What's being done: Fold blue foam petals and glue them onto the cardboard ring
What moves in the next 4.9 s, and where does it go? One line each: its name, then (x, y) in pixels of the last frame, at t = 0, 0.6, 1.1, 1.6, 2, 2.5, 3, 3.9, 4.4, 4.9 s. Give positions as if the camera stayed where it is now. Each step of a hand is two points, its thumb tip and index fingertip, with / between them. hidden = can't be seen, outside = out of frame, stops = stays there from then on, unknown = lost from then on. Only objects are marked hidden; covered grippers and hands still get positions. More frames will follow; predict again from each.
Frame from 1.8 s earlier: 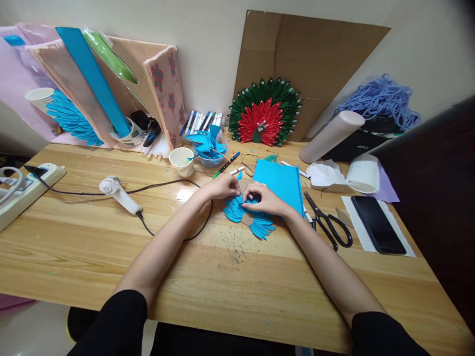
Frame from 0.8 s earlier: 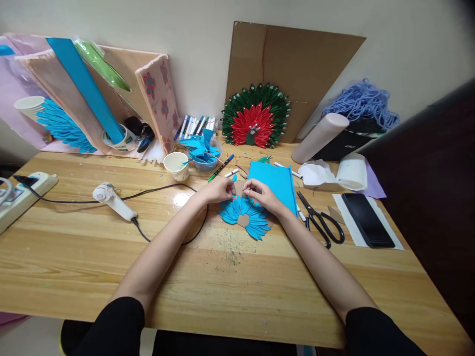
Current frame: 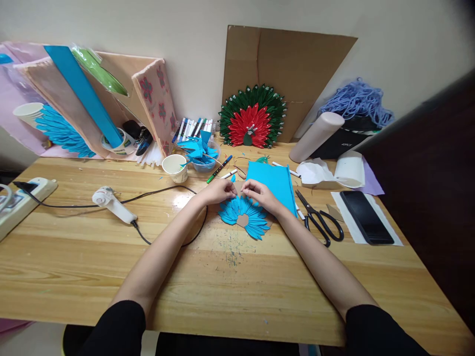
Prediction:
small blue foam petal: (233, 178) (233, 178) (233, 178) (233, 178) (233, 178) (233, 178) (233, 178) (231, 179) (219, 185) (160, 210)
left hand: (234, 197)/(236, 196) (238, 199)/(233, 191) (236, 205)/(234, 192) (238, 209)/(236, 193) (238, 211)/(236, 193) (238, 210)/(236, 194) (237, 200)/(231, 192) (211, 192)/(215, 191) (207, 190)/(210, 187) (159, 208)/(161, 199)
right hand: (243, 190)/(243, 191) (243, 190)/(243, 191) (243, 190)/(243, 191) (245, 206)/(241, 201) (244, 207)/(240, 202) (243, 207)/(241, 202) (256, 180)/(254, 180) (231, 175)/(232, 176) (217, 178)/(220, 179) (171, 195)/(174, 199)

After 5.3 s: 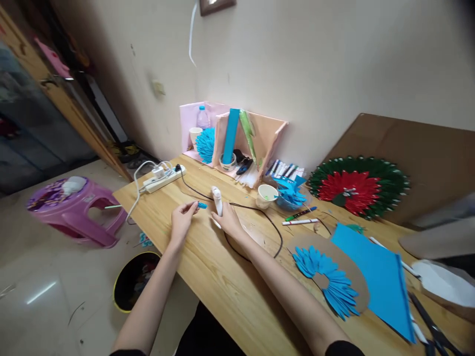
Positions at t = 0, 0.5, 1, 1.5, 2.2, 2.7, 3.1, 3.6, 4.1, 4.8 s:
small blue foam petal: (202, 206) (201, 203) (213, 219) (207, 208) (206, 207) (206, 207) (205, 206) (204, 208) (247, 217) (331, 232)
white hot glue gun: (217, 200) (230, 203) (236, 207) (234, 210) (229, 214) (229, 214) (228, 214) (218, 196) stops
left hand: (199, 202)/(198, 201) (199, 203)/(200, 204) (211, 216)/(210, 210) (205, 209)/(205, 209) (205, 209)/(203, 209) (204, 208)/(203, 209) (203, 207)/(201, 208) (201, 208)/(199, 208) (241, 217)/(238, 214) (325, 225)/(331, 229)
right hand: (213, 213)/(216, 209) (227, 215)/(226, 209) (231, 219)/(230, 214) (229, 222)/(227, 218) (226, 225)/(223, 224) (226, 224)/(224, 226) (225, 225)/(223, 227) (216, 204)/(217, 203) (307, 224)/(301, 224) (332, 252)/(330, 251)

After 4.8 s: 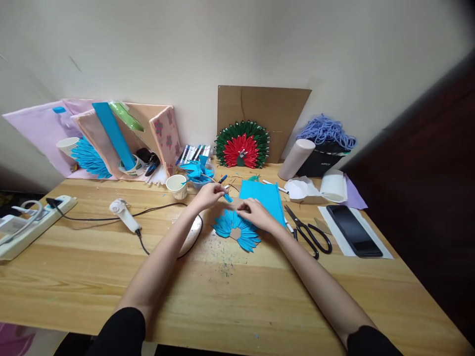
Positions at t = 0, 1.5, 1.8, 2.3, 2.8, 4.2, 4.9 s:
small blue foam petal: (227, 198) (230, 219) stops
left hand: (225, 194)/(230, 195) (229, 213)/(234, 214) (230, 215)/(235, 215) (232, 216)/(235, 216) (232, 215)/(235, 215) (231, 222)/(233, 215) (232, 215)/(231, 216)
right hand: (238, 212)/(238, 211) (235, 225)/(237, 225) (235, 224)/(237, 225) (236, 223)/(236, 223) (235, 230)/(233, 228) (240, 218)/(237, 223) (240, 212)/(238, 220)

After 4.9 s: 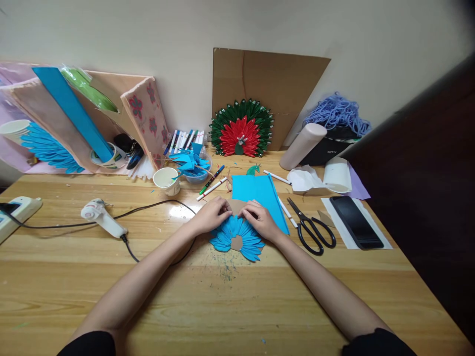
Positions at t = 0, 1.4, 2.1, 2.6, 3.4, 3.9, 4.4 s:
cardboard base with blue petals: (237, 231) (237, 231) (237, 231) (238, 232) (256, 208) (255, 213) (252, 213)
left hand: (232, 214)/(231, 213) (233, 214)/(232, 215) (231, 216)/(231, 212) (221, 211)/(220, 204) (234, 192)/(232, 188) (243, 201)/(238, 202) (239, 201)/(232, 204)
right hand: (242, 211)/(239, 218) (242, 210)/(239, 219) (237, 222)/(232, 222) (257, 222)/(262, 214) (284, 202)/(280, 206) (283, 207)/(278, 210) (280, 210)/(274, 211)

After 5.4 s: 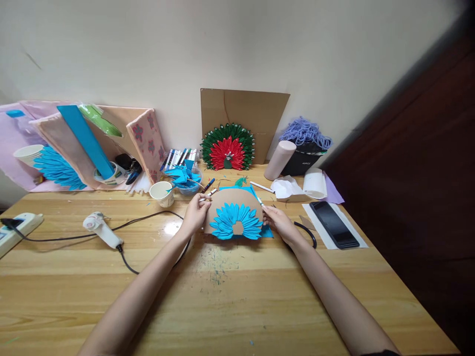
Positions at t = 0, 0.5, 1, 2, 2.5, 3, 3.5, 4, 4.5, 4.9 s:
blue foam sheet: (251, 203) (251, 203) (251, 203) (265, 193) (322, 180) (255, 224) (229, 239) (226, 236) stops
white marker with green tip: (270, 220) (270, 220) (270, 220) (270, 220) (270, 220) (270, 220) (270, 220) (267, 215) (264, 239) (279, 264)
left hand: (212, 202)/(210, 200) (220, 214)/(219, 216) unknown
right hand: (261, 206)/(258, 213) (266, 212)/(266, 219) (261, 221)/(260, 225) (284, 212)/(285, 207) (312, 209)/(315, 200) (268, 248)/(256, 231) (249, 245)/(256, 248) (268, 222)/(270, 223) (268, 236)/(270, 238) (261, 248)/(258, 249)

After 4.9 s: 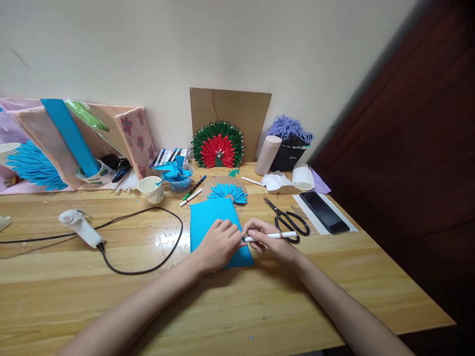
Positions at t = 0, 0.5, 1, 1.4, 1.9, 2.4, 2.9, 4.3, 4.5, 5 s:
left hand: (244, 244)/(236, 244) (244, 247)/(253, 245) (237, 239)/(249, 237) (236, 241)/(251, 235) (236, 240)/(251, 235) (236, 241)/(251, 235) (237, 240)/(251, 235) (238, 239)/(251, 234) (235, 236)/(249, 233) (188, 221)/(191, 220)
right hand: (252, 229)/(250, 232) (257, 251)/(253, 250) (255, 245)/(259, 246) (254, 245)/(256, 245) (255, 246)/(255, 245) (257, 257)/(257, 256) (255, 244)/(257, 244) (257, 257)/(257, 258) (258, 242)/(256, 241) (256, 237)/(250, 237)

